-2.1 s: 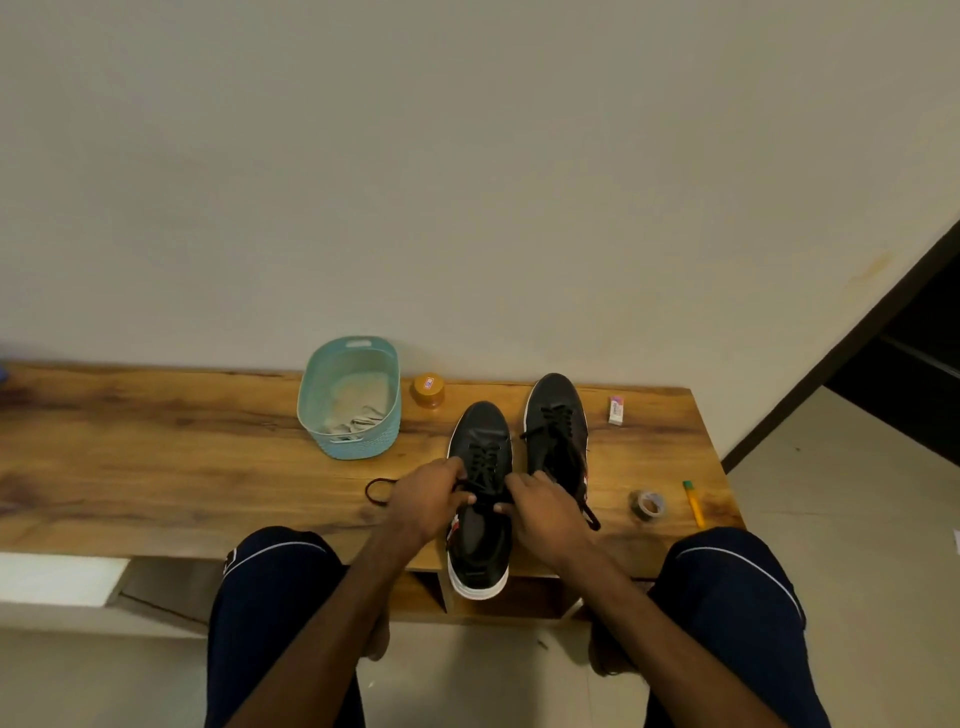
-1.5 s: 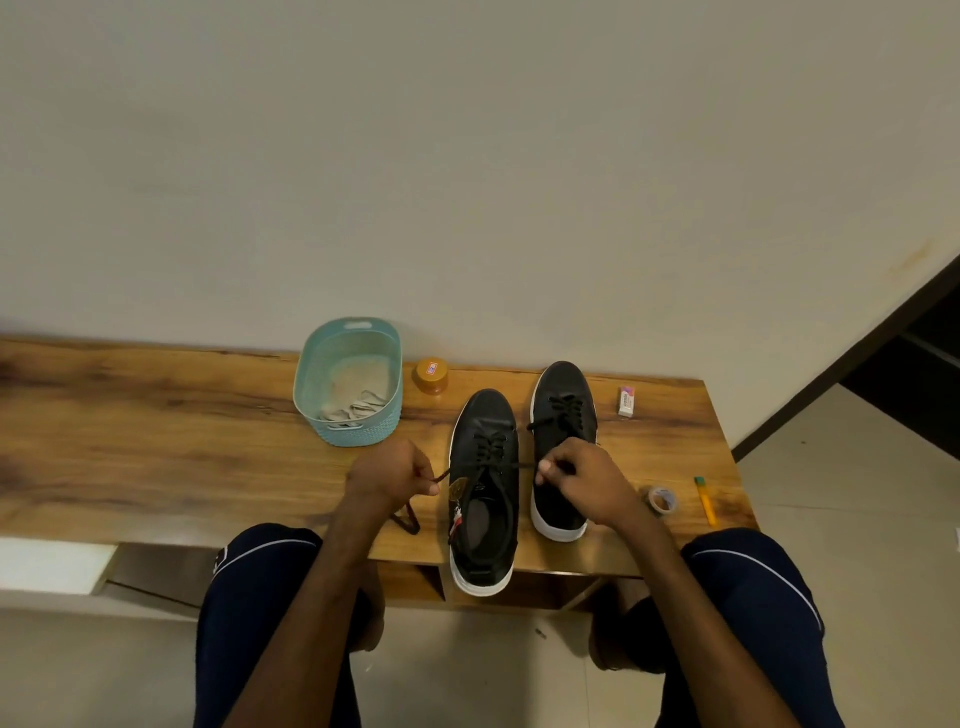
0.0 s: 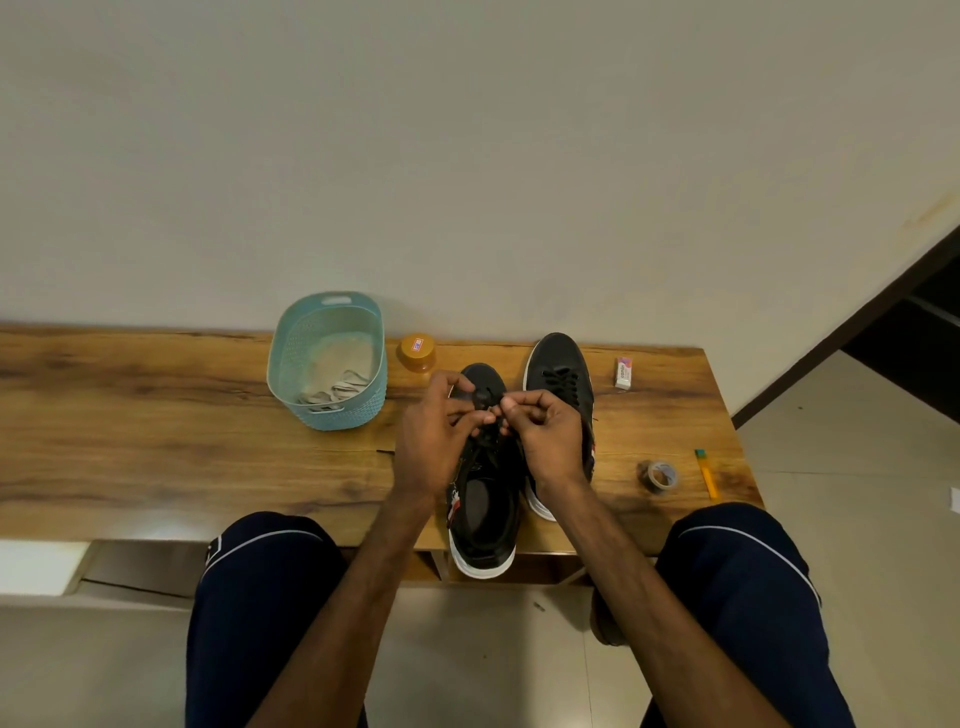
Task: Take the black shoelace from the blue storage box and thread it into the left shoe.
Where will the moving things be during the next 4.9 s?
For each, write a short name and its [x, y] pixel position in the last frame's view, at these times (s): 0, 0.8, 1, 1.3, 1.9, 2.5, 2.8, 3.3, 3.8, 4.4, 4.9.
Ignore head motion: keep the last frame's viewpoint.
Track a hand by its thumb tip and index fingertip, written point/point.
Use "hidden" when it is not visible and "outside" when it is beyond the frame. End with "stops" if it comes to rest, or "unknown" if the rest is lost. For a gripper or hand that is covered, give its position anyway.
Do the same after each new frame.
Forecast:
black shoelace: [487, 423] [488, 428] [480, 428] [482, 428] [477, 430] [483, 439] [482, 441] stops
left hand: [490, 414]/[473, 392] [492, 432]/[483, 424] [482, 426]/[469, 418] [481, 427]/[481, 423] [465, 406]/[470, 424] [416, 412]/[401, 431] [452, 433]/[449, 405] [464, 458]/[449, 475] [477, 485]/[488, 498] [469, 489]/[472, 486] [462, 502]/[470, 478]
right hand: [506, 405]/[504, 401] [499, 406]/[500, 405] [485, 428]/[483, 422] [489, 425]/[485, 429] [495, 420]/[497, 421] [573, 452]/[574, 439] [533, 441]/[533, 406] [503, 456]/[510, 448] [489, 487]/[488, 500] [495, 522]/[487, 516] [472, 534]/[464, 508]

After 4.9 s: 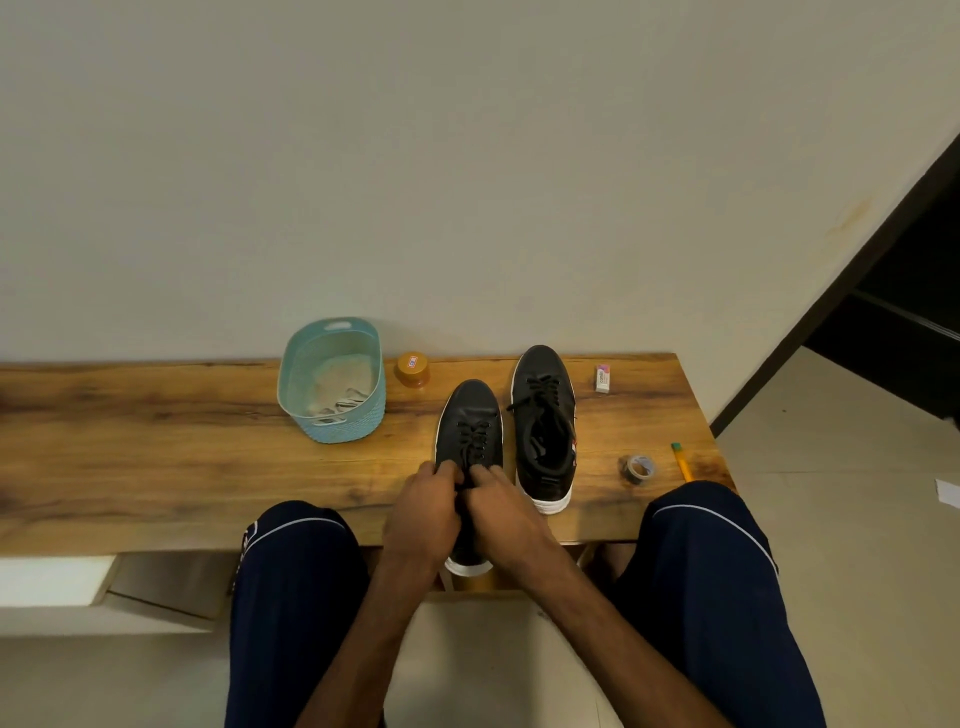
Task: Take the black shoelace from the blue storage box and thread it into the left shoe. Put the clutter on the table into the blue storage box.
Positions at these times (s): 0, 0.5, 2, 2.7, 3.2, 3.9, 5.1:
black sneaker with white sole: [468, 476] [476, 451] [485, 423] stops
black shoelace: [473, 447] [479, 421] [486, 396] stops
light blue plastic basket: [331, 380] [331, 380] [331, 380] [331, 380] [331, 380] [332, 377] [382, 438]
small tape roll: [639, 468] [639, 468] [639, 468] [639, 468] [602, 452] [545, 428] [359, 437]
left hand: [455, 493]/[461, 472] [466, 502]/[468, 457] [500, 485]/[471, 434] [476, 490]/[465, 427] [493, 477]/[501, 416] [354, 444]/[357, 394] [318, 446]/[313, 415]
right hand: [466, 522]/[458, 501] [481, 506]/[474, 482] [564, 451]/[568, 451] [566, 443]/[566, 447] [615, 494]/[613, 462] [534, 439]/[540, 400] [367, 446]/[358, 425]

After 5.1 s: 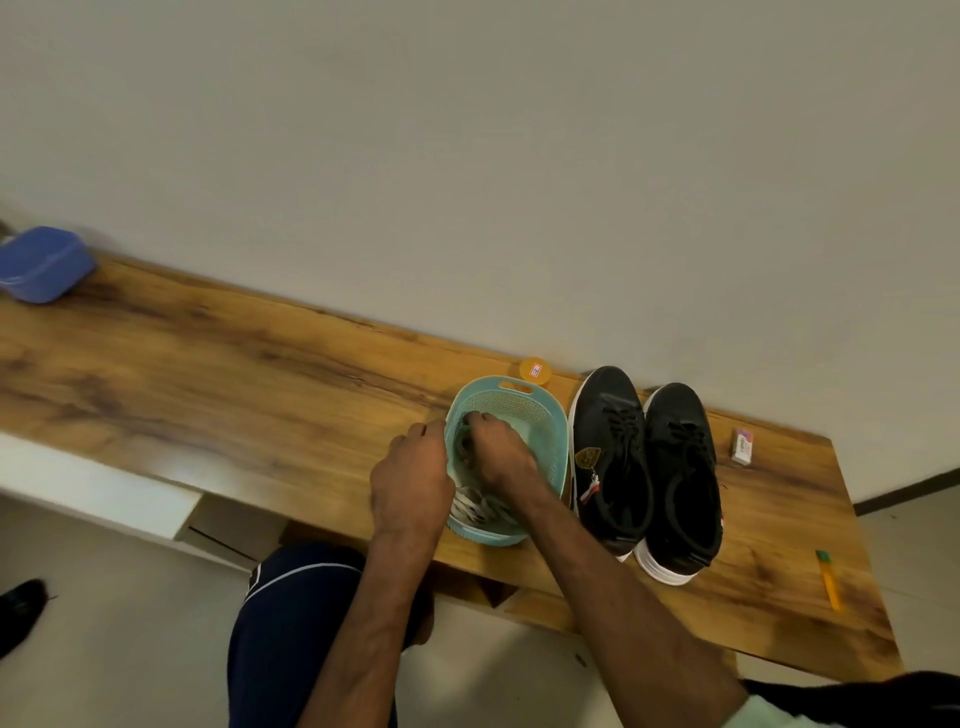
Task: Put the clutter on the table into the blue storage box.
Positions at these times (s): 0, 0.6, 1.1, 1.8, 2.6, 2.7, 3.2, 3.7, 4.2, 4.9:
light blue plastic basket: [506, 458] [505, 464] [524, 468] [512, 463] [504, 456] [502, 456] [505, 457] [508, 458] [517, 458] [522, 460]
orange stick with green cap: [830, 579] [828, 579] [826, 578] [481, 458] [481, 448] [481, 450] [486, 451] [496, 455] stops
white and pink eraser: [742, 447] [742, 447] [742, 447] [742, 447] [742, 447] [742, 447] [742, 447] [742, 447] [736, 457] [497, 470]
left hand: [445, 453]/[444, 415] [567, 486]/[565, 437] [573, 511]/[571, 469] [451, 467]/[441, 448] [443, 470]/[435, 446] [443, 469]/[434, 446] [450, 470]/[438, 442] [471, 468]/[452, 421] [464, 477]/[451, 432] [475, 483]/[459, 455]
right hand: [476, 454]/[470, 426] [812, 563]/[821, 548] [840, 609]/[845, 607] [506, 463]/[491, 438] [504, 448]/[493, 429] [503, 447]/[492, 432] [508, 433]/[501, 427] [759, 448]/[771, 432] [731, 462]/[738, 451] [503, 472]/[495, 449]

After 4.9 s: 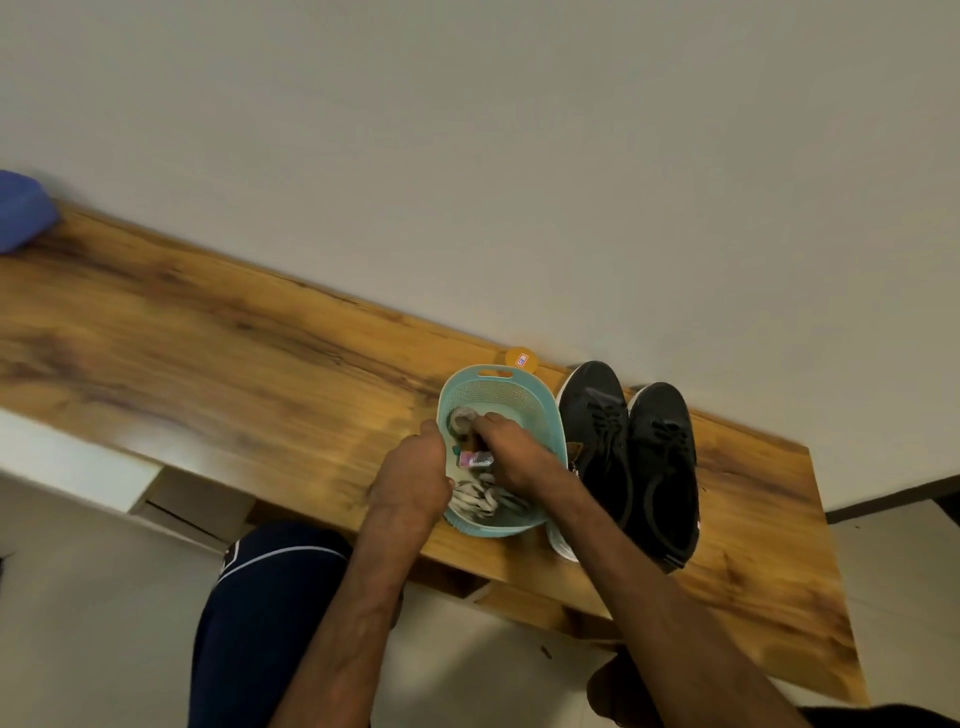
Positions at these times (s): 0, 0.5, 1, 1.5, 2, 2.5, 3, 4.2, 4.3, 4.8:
small orange jar: [519, 362] [519, 362] [519, 362] [519, 362] [519, 362] [527, 362] [556, 353] [500, 419] [501, 420] [510, 424]
left hand: [451, 471]/[437, 441] [450, 471]/[436, 436] [448, 472]/[437, 434] [449, 470]/[439, 436] [452, 471]/[439, 439] [459, 460]/[438, 431] [449, 460]/[437, 433] [447, 457]/[438, 427] [447, 456]/[437, 425] [450, 456]/[450, 409]
right hand: [482, 462]/[474, 438] [480, 464]/[487, 428] [486, 456]/[476, 448] [489, 465]/[476, 437] [502, 444]/[496, 419] [530, 380]/[522, 344] [556, 368]/[559, 341] [510, 428]/[499, 401] [511, 428]/[499, 399] [485, 538]/[474, 509]

